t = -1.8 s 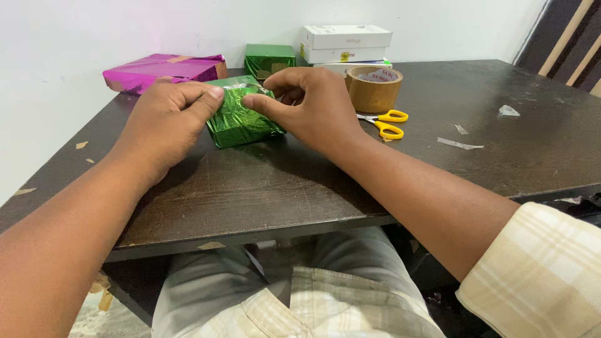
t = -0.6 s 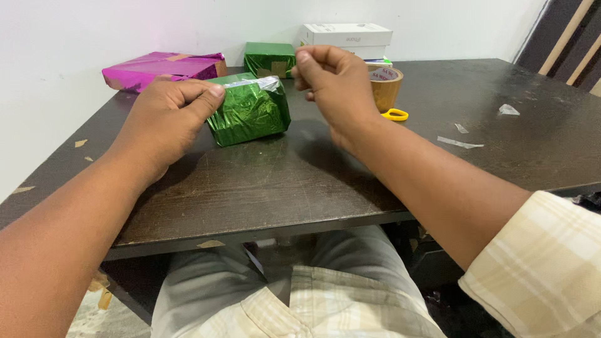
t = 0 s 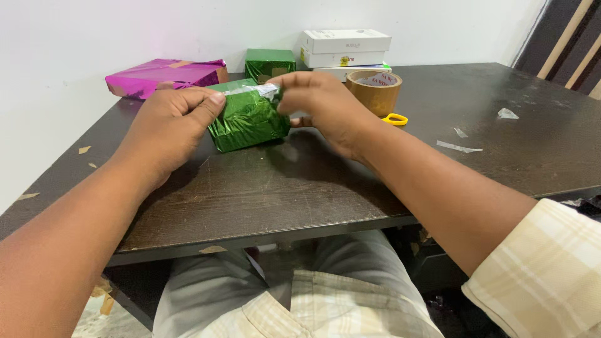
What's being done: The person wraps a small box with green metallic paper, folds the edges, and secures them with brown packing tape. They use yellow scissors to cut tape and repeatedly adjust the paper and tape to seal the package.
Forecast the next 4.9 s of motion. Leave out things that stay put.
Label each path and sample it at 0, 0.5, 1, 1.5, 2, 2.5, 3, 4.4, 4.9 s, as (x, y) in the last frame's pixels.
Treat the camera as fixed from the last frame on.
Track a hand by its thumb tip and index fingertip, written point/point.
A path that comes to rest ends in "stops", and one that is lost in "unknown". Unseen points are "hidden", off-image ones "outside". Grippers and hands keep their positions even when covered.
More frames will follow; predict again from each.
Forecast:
left hand: (219, 97)/(227, 104) (222, 98)/(230, 107) (222, 98)/(230, 104) (219, 88)/(214, 84) (244, 109)/(222, 100) (233, 113)/(225, 117) (230, 107)/(225, 119) (227, 109)/(235, 128) (229, 113)/(229, 109)
right hand: (280, 105)/(265, 94) (268, 95)/(271, 98) (253, 108)/(254, 103) (262, 102)/(258, 105) (265, 100)/(258, 104) (258, 100)/(253, 102) (262, 105)/(261, 104) (269, 107)/(272, 100) (266, 109)/(282, 101)

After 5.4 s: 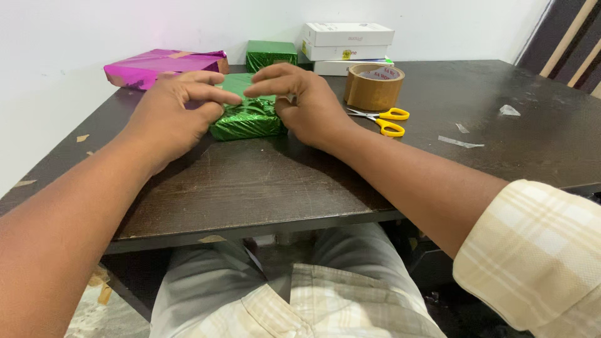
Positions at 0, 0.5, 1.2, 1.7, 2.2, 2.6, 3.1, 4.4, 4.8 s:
left hand: (217, 111)/(237, 100) (218, 105)/(236, 99) (227, 92)/(225, 111) (243, 108)/(235, 101) (245, 104)/(237, 99) (244, 105)/(222, 98) (242, 106)/(228, 100) (247, 105)/(234, 97) (242, 103)/(235, 94)
right hand: (278, 103)/(245, 91) (280, 101)/(256, 95) (284, 109)/(262, 100) (276, 100)/(257, 93) (256, 103)/(258, 93) (259, 108)/(261, 90) (264, 115)/(273, 77) (267, 117)/(268, 115) (272, 113)/(264, 116)

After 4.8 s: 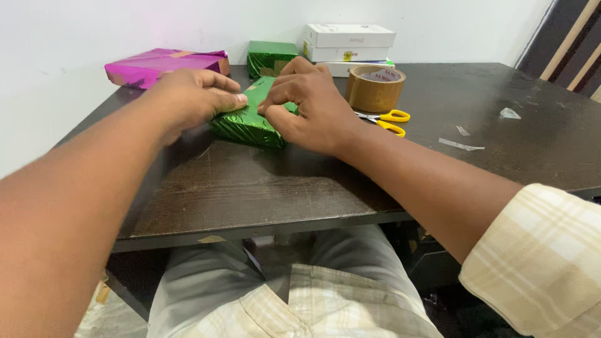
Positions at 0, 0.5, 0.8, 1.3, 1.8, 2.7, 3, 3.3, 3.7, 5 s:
flat box wrapped in green foil: (252, 114) (264, 126) (256, 129) (248, 123) (247, 124) (257, 123) (256, 122) (257, 123) (257, 123) (262, 125)
left hand: (243, 103)/(236, 93) (244, 103)/(253, 90) (239, 102)/(251, 89) (198, 78)/(202, 79) (218, 105)/(228, 98) (218, 106)/(230, 100) (222, 103)/(231, 100) (218, 103)/(230, 100) (218, 103)/(229, 101) (221, 103)/(216, 96)
right hand: (274, 113)/(265, 116) (301, 143)/(258, 120) (276, 157)/(243, 125) (234, 152)/(221, 121) (233, 150)/(224, 121) (211, 126)/(205, 115) (209, 119)/(212, 111) (214, 132)/(210, 118) (216, 133)/(211, 120) (231, 139)/(220, 132)

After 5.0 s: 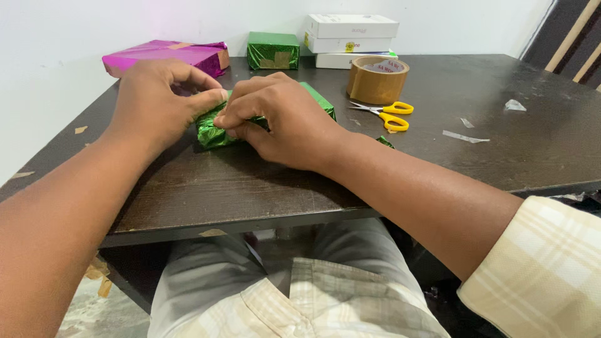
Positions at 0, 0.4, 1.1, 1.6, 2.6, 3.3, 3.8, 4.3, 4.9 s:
flat box wrapped in green foil: (261, 118) (263, 118) (265, 118) (265, 117) (245, 112) stops
brown packing tape roll: (377, 80) (377, 80) (377, 80) (377, 80) (355, 33) (302, 68) (305, 71) (303, 83) (285, 117)
left hand: (219, 97)/(214, 89) (215, 100)/(221, 92) (220, 119)/(227, 89) (234, 144)/(226, 89) (278, 50)/(263, 26) (274, 55)/(272, 52) (274, 35)/(261, 43) outside (280, 63)/(252, 19)
right hand: (230, 134)/(218, 126) (229, 133)/(218, 122) (240, 143)/(233, 124) (250, 128)/(233, 119) (355, 44)/(355, 46) (298, 70)/(301, 73) (287, 49)/(307, 47) (280, 13)/(285, 3) (279, 34)/(283, 48)

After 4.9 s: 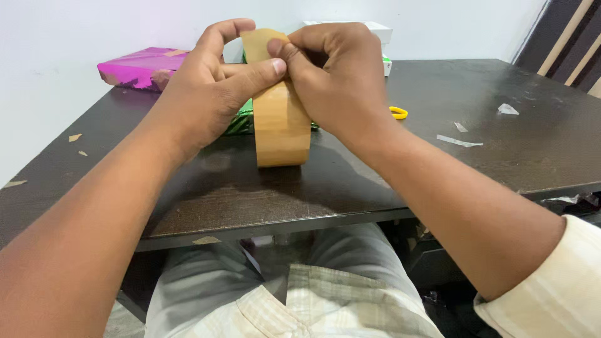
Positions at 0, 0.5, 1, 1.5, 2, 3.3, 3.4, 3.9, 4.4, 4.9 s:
brown packing tape roll: (282, 124) (277, 120) (279, 123) (282, 118) (280, 112) stops
yellow-handled scissors: (398, 114) (398, 114) (398, 114) (398, 114) (395, 112) (332, 65) (332, 65) (355, 50) (330, 54) (332, 48)
left hand: (277, 70)/(249, 27) (276, 61)/(275, 47) (277, 71)/(279, 49) (276, 65)/(274, 43) (280, 66)/(273, 41) (287, 91)/(286, 39) (288, 91)/(287, 39) (287, 94)/(285, 45) stops
right hand: (276, 43)/(279, 56) (271, 34)/(271, 35) (328, 56)/(332, 55) (395, 117)/(389, 108) (399, 123)/(385, 114) (342, 99)/(315, 66) (343, 95)/(317, 68) (364, 100)/(332, 76) (343, 101)/(329, 86) (349, 93)/(320, 76)

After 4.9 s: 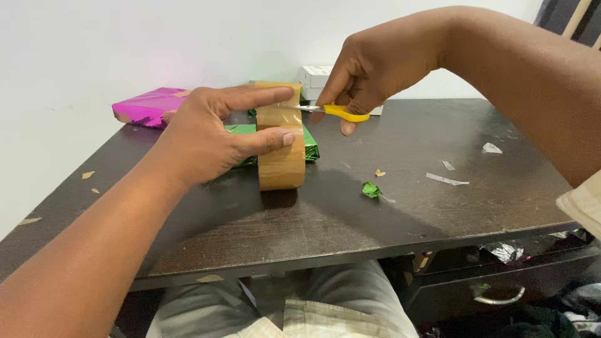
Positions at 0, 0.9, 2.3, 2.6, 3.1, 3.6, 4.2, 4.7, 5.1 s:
brown packing tape roll: (281, 157) (282, 156) (281, 153) (281, 150) (281, 152) (281, 153) (283, 147) (369, 87) (371, 123)
yellow-handled scissors: (331, 111) (317, 109) (343, 104) (372, 145) (366, 150) stops
piece of brown tape: hidden hidden (262, 69) (267, 71) (276, 84) (275, 89) (294, 78) (358, 29) (348, 65)
left hand: (290, 144)/(290, 94) (289, 156)/(295, 74) (287, 144)/(288, 55) (286, 135)/(291, 104) (286, 139)/(291, 126) (286, 141)/(290, 128) (288, 129)/(256, 56) (203, 124)/(195, 107) (223, 172)/(189, 108)
right hand: (346, 138)/(319, 121) (329, 136)/(314, 121) (342, 124)/(349, 125) (381, 154)/(363, 136) (310, 87)/(307, 84) (285, 89)/(282, 86) (284, 151)/(306, 74) (377, 105)/(372, 26) (366, 129)/(359, 60)

